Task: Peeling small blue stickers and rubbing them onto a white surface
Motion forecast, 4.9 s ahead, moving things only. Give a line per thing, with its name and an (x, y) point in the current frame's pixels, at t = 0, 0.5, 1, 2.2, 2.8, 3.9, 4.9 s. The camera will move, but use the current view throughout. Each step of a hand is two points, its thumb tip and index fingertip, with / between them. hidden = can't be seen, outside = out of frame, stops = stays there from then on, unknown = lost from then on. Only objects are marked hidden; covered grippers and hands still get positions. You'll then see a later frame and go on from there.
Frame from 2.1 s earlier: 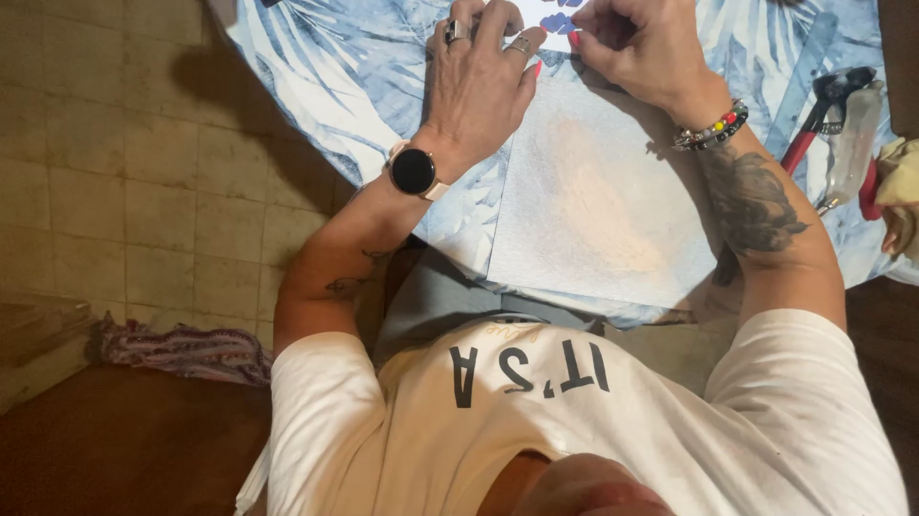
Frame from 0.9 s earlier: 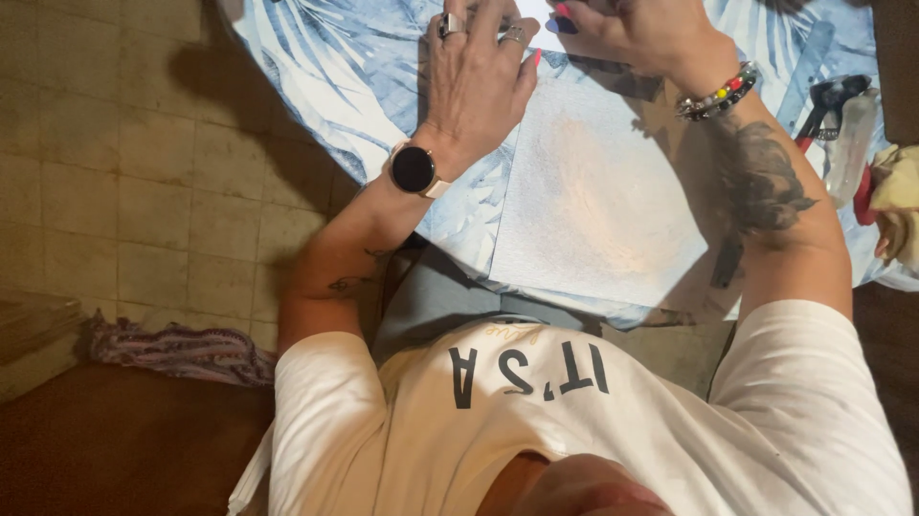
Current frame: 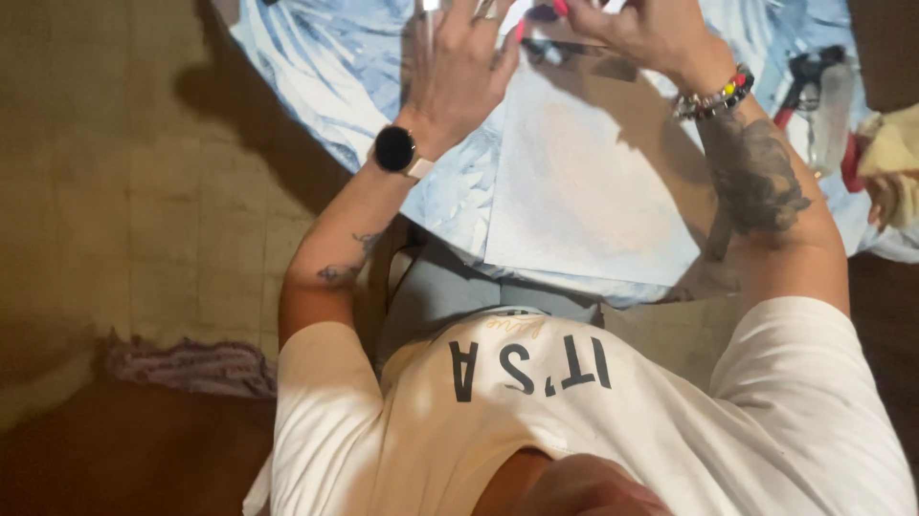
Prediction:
small blue piece: hidden (626, 145) (616, 193) hidden hidden hidden (650, 192)
left hand: (512, 28)/outside (616, 181)/(629, 132) (618, 207)/(632, 187) (577, 279)/(577, 209) (577, 292)/(582, 216) (572, 294)/(577, 210) (632, 217)/(652, 181)

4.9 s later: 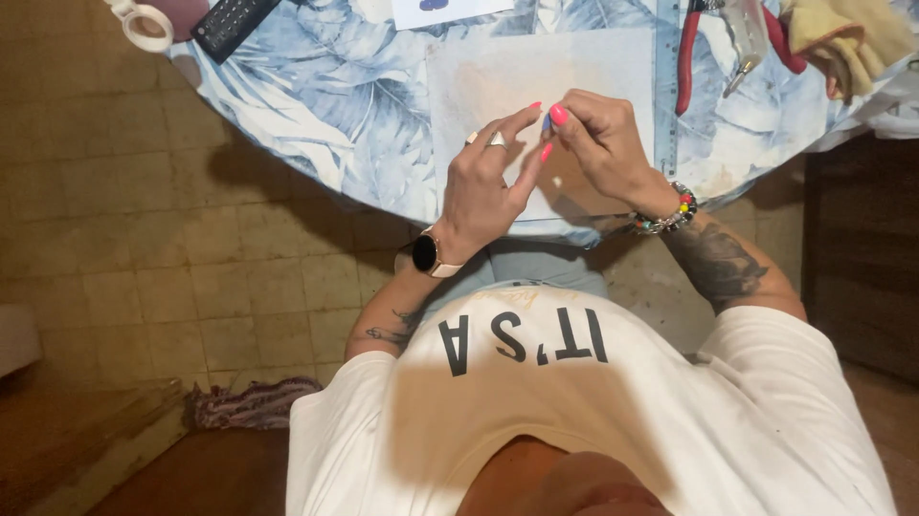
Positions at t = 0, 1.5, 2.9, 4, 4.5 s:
small blue piece: (547, 122) (533, 141) hidden hidden hidden
left hand: (540, 149)/(539, 109) (532, 147)/(535, 125) (527, 234)/(518, 166) (530, 234)/(516, 167) (537, 231)/(516, 168)
right hand: (555, 111)/(545, 139) (542, 134)/(539, 163) (566, 168)/(581, 163) (462, 69)/(486, 81) (616, 130)/(624, 124)

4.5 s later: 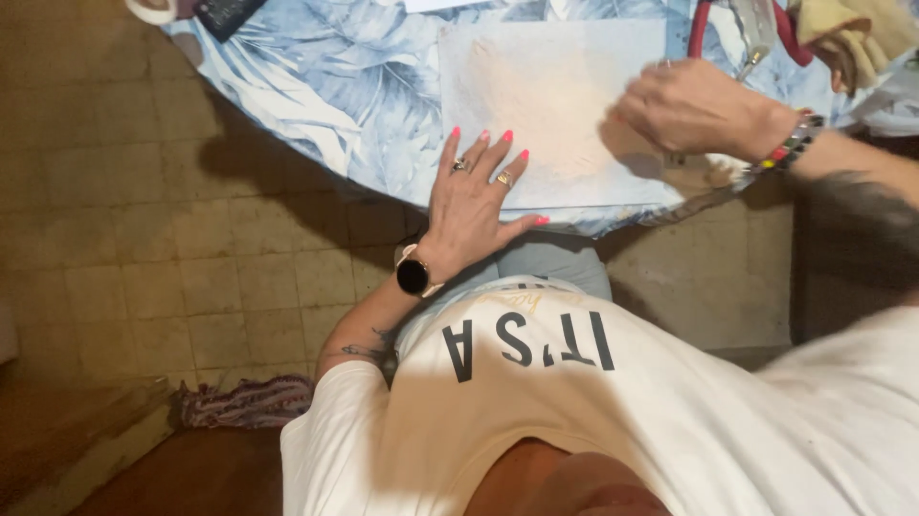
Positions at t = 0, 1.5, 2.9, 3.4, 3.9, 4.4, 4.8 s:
small blue piece: hidden (542, 132) hidden hidden hidden (564, 140) (561, 143)
left hand: (546, 219)/(525, 155) (540, 140)/(545, 111) (544, 217)/(519, 158) (544, 224)/(518, 154) (548, 225)/(517, 153) (563, 162)/(550, 124) (556, 153)/(553, 144)
right hand: (625, 119)/(632, 114) (548, 125)/(546, 153) (520, 127)/(530, 136) (570, 160)/(585, 161) (512, 109)/(525, 115) (566, 137)/(560, 158) (569, 138)/(580, 173)

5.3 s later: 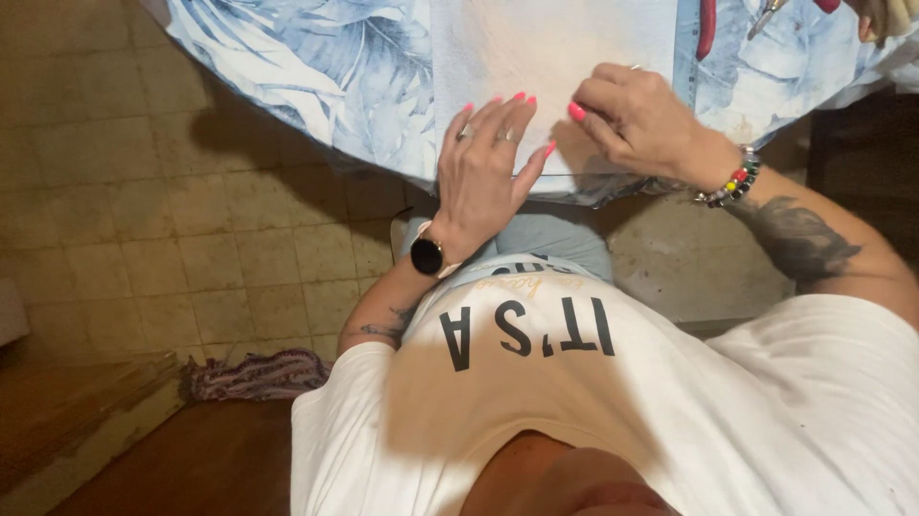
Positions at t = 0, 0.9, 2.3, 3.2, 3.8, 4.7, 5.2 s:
left hand: (548, 143)/(531, 106) (545, 185)/(519, 125) (535, 114)/(533, 85) (538, 119)/(537, 88) (529, 174)/(521, 130) (530, 186)/(521, 131) (531, 191)/(521, 133)
right hand: (580, 110)/(590, 113) (526, 99)/(554, 107) (545, 91)/(539, 114) (549, 103)/(563, 129) unknown

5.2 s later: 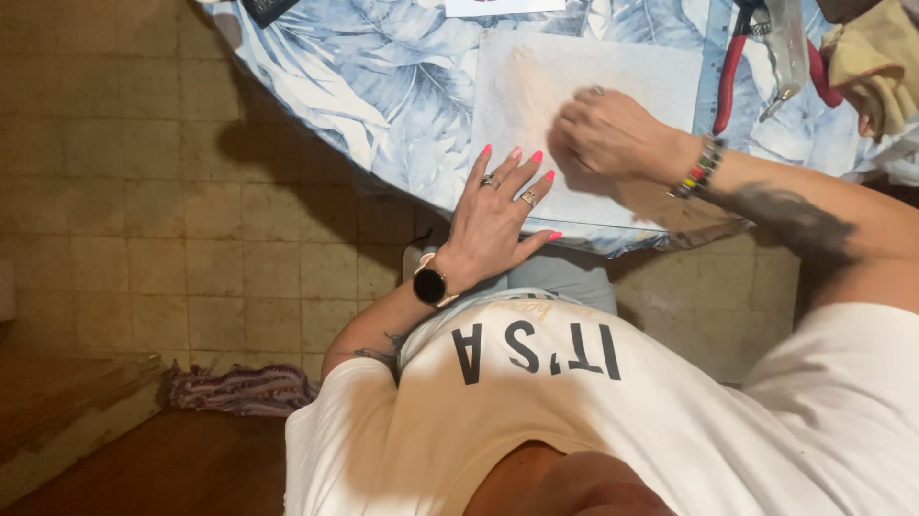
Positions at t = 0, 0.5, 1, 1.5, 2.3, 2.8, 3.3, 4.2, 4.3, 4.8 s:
small blue piece: hidden hidden (573, 149) (579, 155) (573, 163) (574, 172) (572, 174) (566, 176) hidden hidden
left hand: (555, 235)/(552, 181) (556, 235)/(550, 178) (567, 164)/(571, 135) (565, 153)/(581, 149) (572, 180)/(580, 157) (572, 189)/(577, 162) (567, 187)/(582, 170) (568, 207)/(557, 158) (570, 220)/(548, 163) (565, 249)/(551, 187)
right hand: (565, 145)/(578, 143) (603, 175)/(607, 161) (580, 152)/(575, 174) (585, 161)/(572, 183) (574, 166)/(557, 188) (583, 165)/(562, 191) (581, 166)/(569, 192) (572, 170)/(568, 190) (574, 168)/(578, 186) (518, 104)/(539, 113)

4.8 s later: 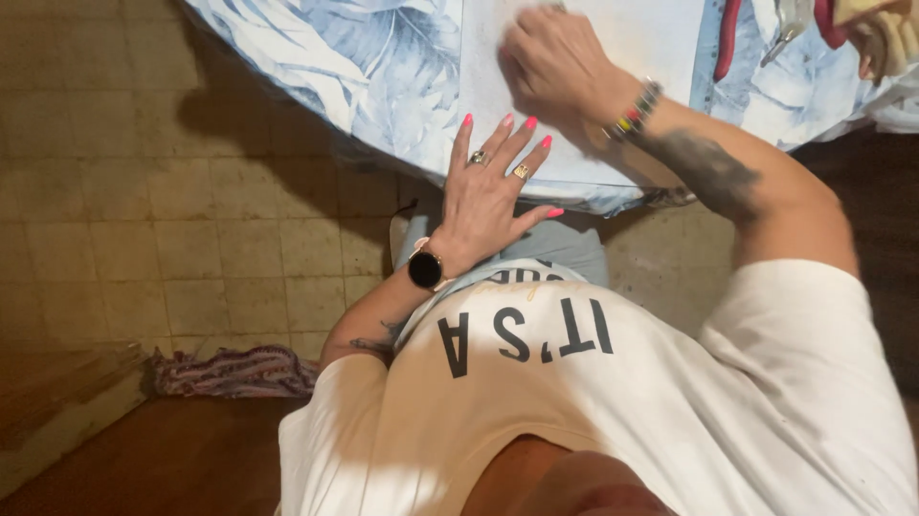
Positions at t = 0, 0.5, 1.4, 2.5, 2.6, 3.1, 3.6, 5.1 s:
left hand: (563, 209)/(547, 143) (560, 214)/(547, 142) (579, 174)/(563, 121) (567, 139)/(571, 121) (566, 153)/(565, 133) (550, 198)/(545, 147) (549, 202)/(546, 146) (573, 142)/(585, 99)
right hand: (508, 51)/(531, 60) (567, 136)/(588, 139) (614, 109)/(627, 130) (578, 125)/(571, 147) (580, 134)/(581, 147) (514, 71)/(534, 81) (577, 144)/(605, 144) (588, 114)/(587, 143)

